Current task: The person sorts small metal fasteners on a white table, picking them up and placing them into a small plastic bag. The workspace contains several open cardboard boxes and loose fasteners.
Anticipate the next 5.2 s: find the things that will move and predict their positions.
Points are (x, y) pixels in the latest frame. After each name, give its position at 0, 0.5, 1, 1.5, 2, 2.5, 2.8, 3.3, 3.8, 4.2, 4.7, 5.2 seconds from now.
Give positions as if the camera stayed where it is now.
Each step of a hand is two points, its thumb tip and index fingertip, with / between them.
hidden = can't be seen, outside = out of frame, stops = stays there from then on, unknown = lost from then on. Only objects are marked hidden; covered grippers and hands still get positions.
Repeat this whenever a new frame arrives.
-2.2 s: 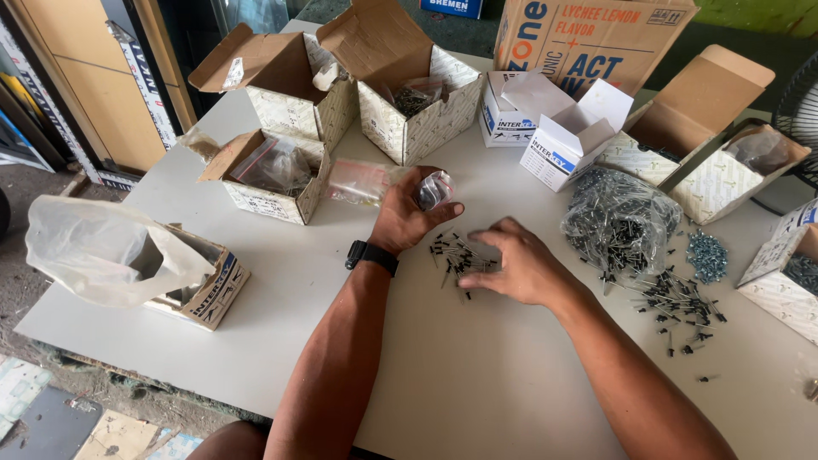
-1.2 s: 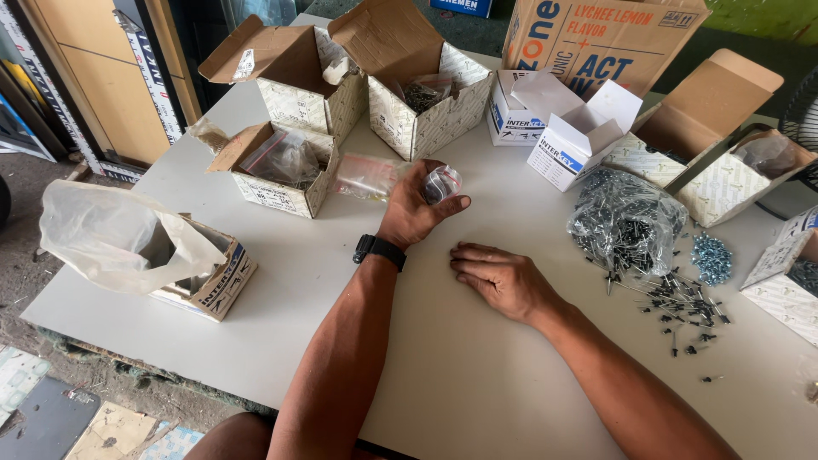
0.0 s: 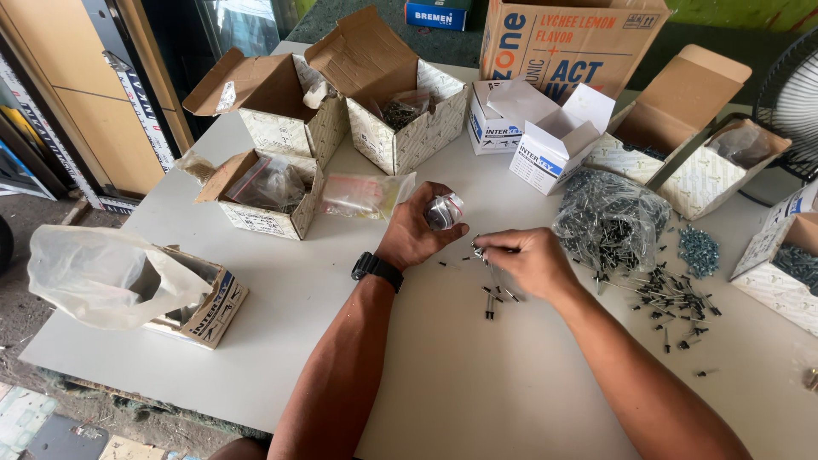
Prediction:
small clear zip bag with red seal: (444, 212) (450, 215) (449, 217) (452, 219) (451, 218) (422, 206) (427, 207) (424, 201) (459, 215) stops
bunch of black-headed rivets: (483, 253) (467, 210) (468, 215) (463, 215) (493, 288) (493, 288) (493, 288) (489, 286) (485, 283) (490, 290) (498, 261) (480, 214)
left hand: (468, 230)/(454, 199) (471, 231)/(456, 199) (469, 234)/(456, 201) (470, 236)/(462, 203) (476, 236)/(470, 198) (441, 199)/(428, 170) (454, 220)/(438, 184) (451, 206)/(432, 185) (483, 236)/(470, 207) (484, 239)/(469, 210) (484, 241)/(476, 207) (496, 243)/(486, 209)
right hand: (489, 252)/(480, 241) (466, 206)/(464, 188) (487, 220)/(469, 204) (484, 214)/(465, 206) (475, 211)/(467, 196) (489, 208)/(482, 194) (486, 257)/(487, 232) (452, 258)/(449, 258) (491, 311)/(478, 293) (503, 307)/(492, 298) (498, 255)/(491, 244) (482, 207)/(479, 191)

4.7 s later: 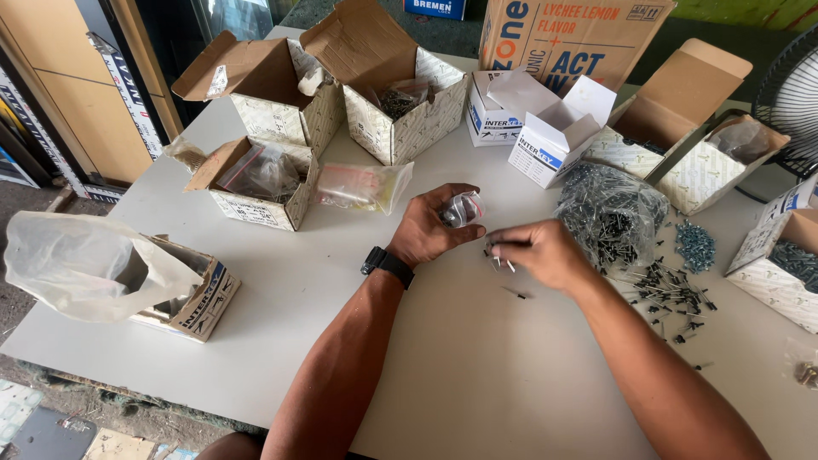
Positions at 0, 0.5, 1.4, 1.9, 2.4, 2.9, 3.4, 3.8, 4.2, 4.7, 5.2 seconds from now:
small clear zip bag with red seal: (461, 211) (463, 212) (469, 216) (469, 216) (439, 208) (460, 204) (463, 210) (464, 208) (462, 240) (473, 238) (477, 223)
bunch of black-headed rivets: (497, 256) (480, 208) hidden hidden hidden hidden hidden hidden hidden hidden hidden
left hand: (484, 235)/(477, 200) (497, 237)/(487, 203) (494, 239)/(491, 200) (494, 239)/(490, 201) (462, 199)/(450, 178) (482, 227)/(469, 196) (487, 237)/(477, 199) (480, 233)/(477, 197) (463, 229)/(473, 201) (478, 228)/(480, 206) (465, 197)/(460, 185)
right hand: (498, 250)/(491, 238) (483, 201)/(480, 185) (498, 206)/(490, 184) (489, 207)/(492, 182) (499, 250)/(496, 234) (516, 296)/(515, 296) (506, 211)/(502, 203) (496, 219)/(472, 209) (471, 226)/(480, 225) (487, 242)/(491, 237) (471, 232)/(484, 185)

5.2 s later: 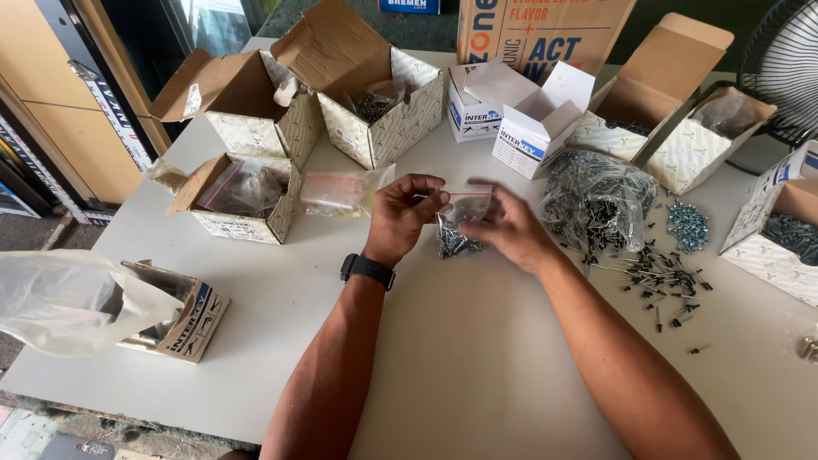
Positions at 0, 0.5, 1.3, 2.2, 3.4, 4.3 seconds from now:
small clear zip bag with red seal: (461, 222) (474, 197) (466, 211) (461, 216) (470, 210) (468, 219)
left hand: (447, 197)/(441, 185) (454, 218)/(452, 202) (464, 233)/(458, 204) (460, 218)/(462, 204) (456, 206)/(454, 205) (455, 204)/(451, 206)
right hand: (456, 232)/(466, 183) (454, 228)/(459, 196) (472, 213)/(473, 199) (455, 237)/(463, 206) (463, 206)/(467, 217) (477, 215)/(482, 210)

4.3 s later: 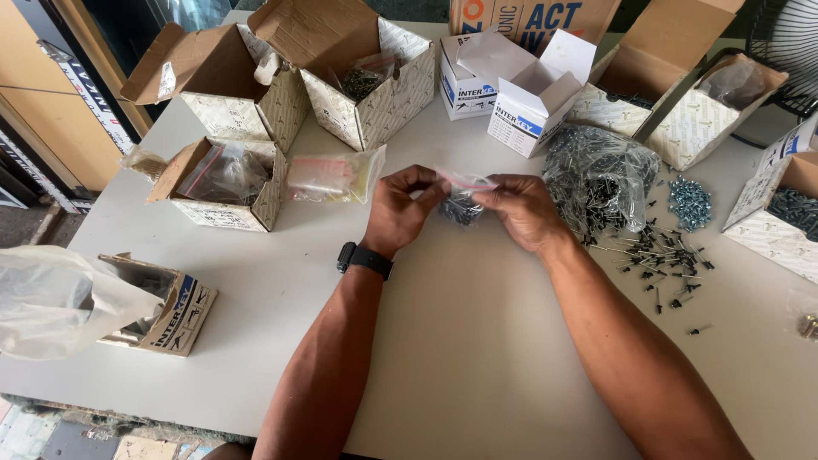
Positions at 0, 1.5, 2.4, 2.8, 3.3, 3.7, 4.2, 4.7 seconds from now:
right hand: (473, 194)/(478, 189) (477, 174)/(481, 170) (464, 194)/(464, 169) (469, 181)/(469, 165) (460, 180)/(462, 170) (459, 179)/(460, 173) (460, 179)/(462, 174) (463, 183)/(465, 178)

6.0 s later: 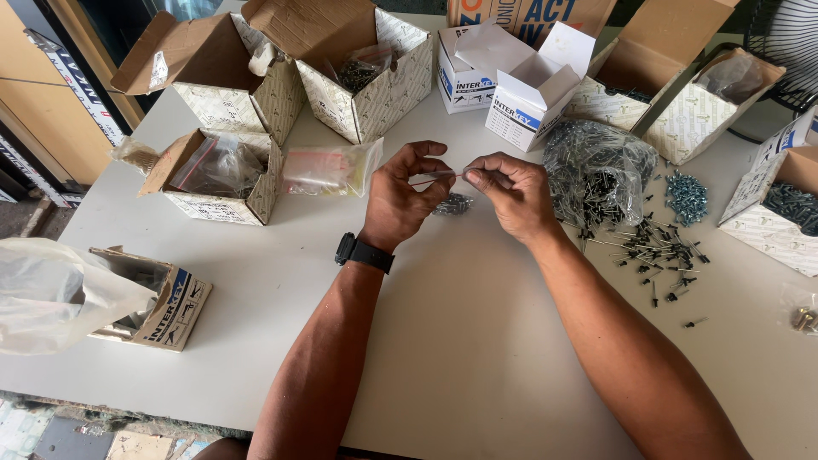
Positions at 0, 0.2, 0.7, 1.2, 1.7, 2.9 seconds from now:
left hand: (453, 181)/(442, 153) (447, 179)/(434, 150) (429, 172)/(416, 145) (444, 180)/(433, 150) (434, 173)/(420, 154) (445, 205)/(438, 208)
right hand: (468, 173)/(470, 171) (474, 168)/(475, 166) (483, 164)/(483, 161) (450, 184)/(455, 175) (475, 170)/(477, 164) (456, 202)/(453, 191)

